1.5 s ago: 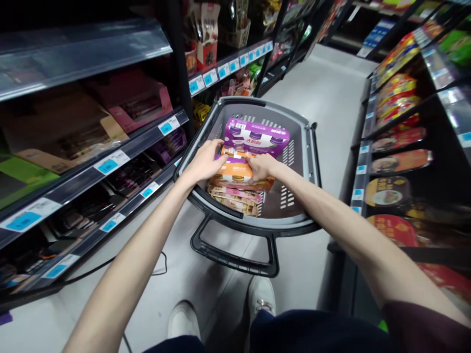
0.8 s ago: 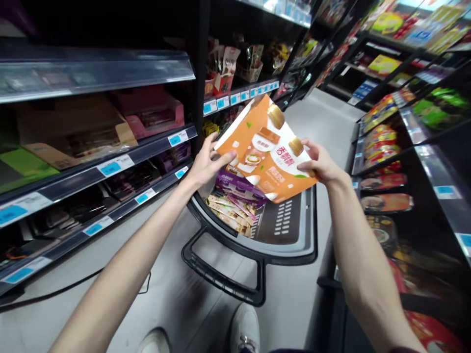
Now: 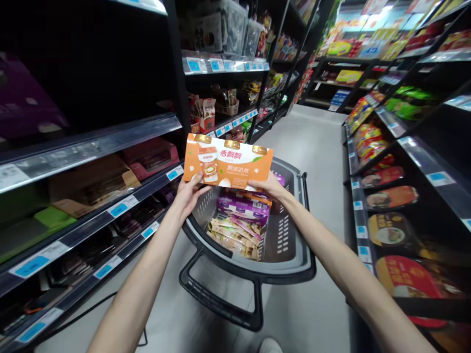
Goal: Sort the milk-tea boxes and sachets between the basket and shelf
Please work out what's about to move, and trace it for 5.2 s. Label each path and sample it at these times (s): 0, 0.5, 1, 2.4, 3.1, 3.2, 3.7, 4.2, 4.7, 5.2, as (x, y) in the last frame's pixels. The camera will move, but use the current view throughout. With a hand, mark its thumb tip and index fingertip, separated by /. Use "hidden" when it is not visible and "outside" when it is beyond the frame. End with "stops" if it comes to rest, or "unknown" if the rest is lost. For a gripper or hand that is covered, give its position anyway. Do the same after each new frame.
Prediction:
left hand: (202, 173)/(199, 168) (191, 171)/(196, 170) (190, 169)/(197, 169) (188, 168)/(194, 167) (195, 172)/(197, 168) (197, 174)/(197, 168) (203, 180)/(198, 170) (207, 184)/(199, 169) stops
right hand: (250, 182)/(248, 162) (247, 193)/(243, 171) (246, 193)/(243, 171) (249, 189)/(252, 160) (247, 190)/(249, 168) stops

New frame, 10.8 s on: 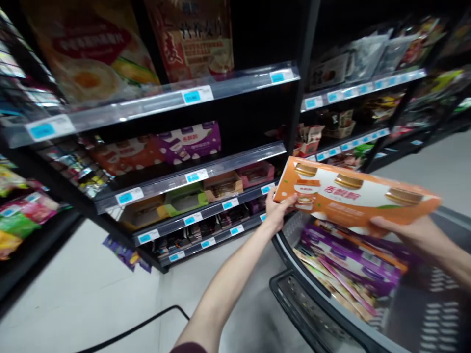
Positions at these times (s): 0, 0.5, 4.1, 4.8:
orange milk-tea box: (352, 199) (307, 186) hidden hidden
purple milk-tea box: (437, 228) (437, 228) (437, 228) (367, 216)
left hand: (299, 197)/(285, 188) (254, 184)/(250, 179) unknown

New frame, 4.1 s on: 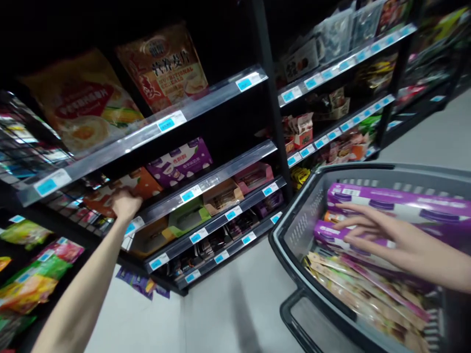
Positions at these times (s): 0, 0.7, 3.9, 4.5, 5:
purple milk-tea box: (401, 210) (388, 200) (377, 206) (338, 183) (337, 186)
right hand: (349, 235)/(336, 206) (405, 232)/(389, 222) (405, 188)/(417, 169) (393, 216)/(393, 186) (392, 220)/(394, 187)

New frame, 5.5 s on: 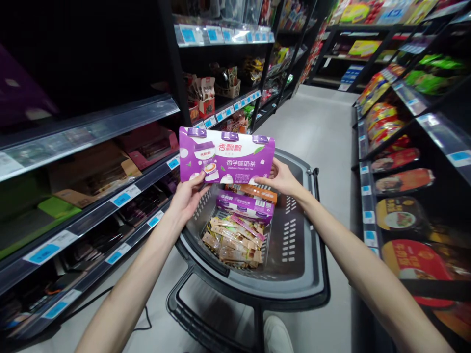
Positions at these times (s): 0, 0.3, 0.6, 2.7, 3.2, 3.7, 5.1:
purple milk-tea box: (227, 157) (235, 165) (234, 165) (307, 237) (303, 234) (232, 169) (225, 160)
left hand: (208, 174)/(205, 170) (208, 175)/(205, 172) (206, 173)/(204, 173) (253, 254)/(260, 260) (248, 249)/(255, 252) (230, 197)/(203, 180) (198, 172)/(198, 174)

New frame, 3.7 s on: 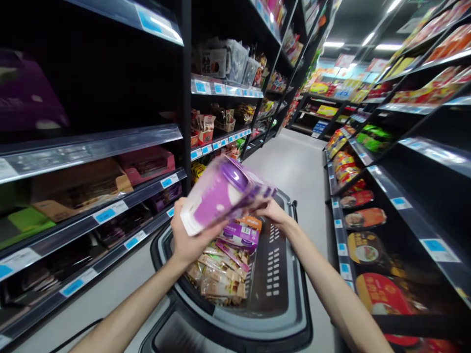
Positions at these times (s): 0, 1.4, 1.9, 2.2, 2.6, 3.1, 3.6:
purple milk-tea box: (224, 194) (218, 185) stops
left hand: (223, 221)/(199, 202) (194, 194)/(192, 196) stops
right hand: (247, 213)/(248, 206) (254, 197)/(247, 194) stops

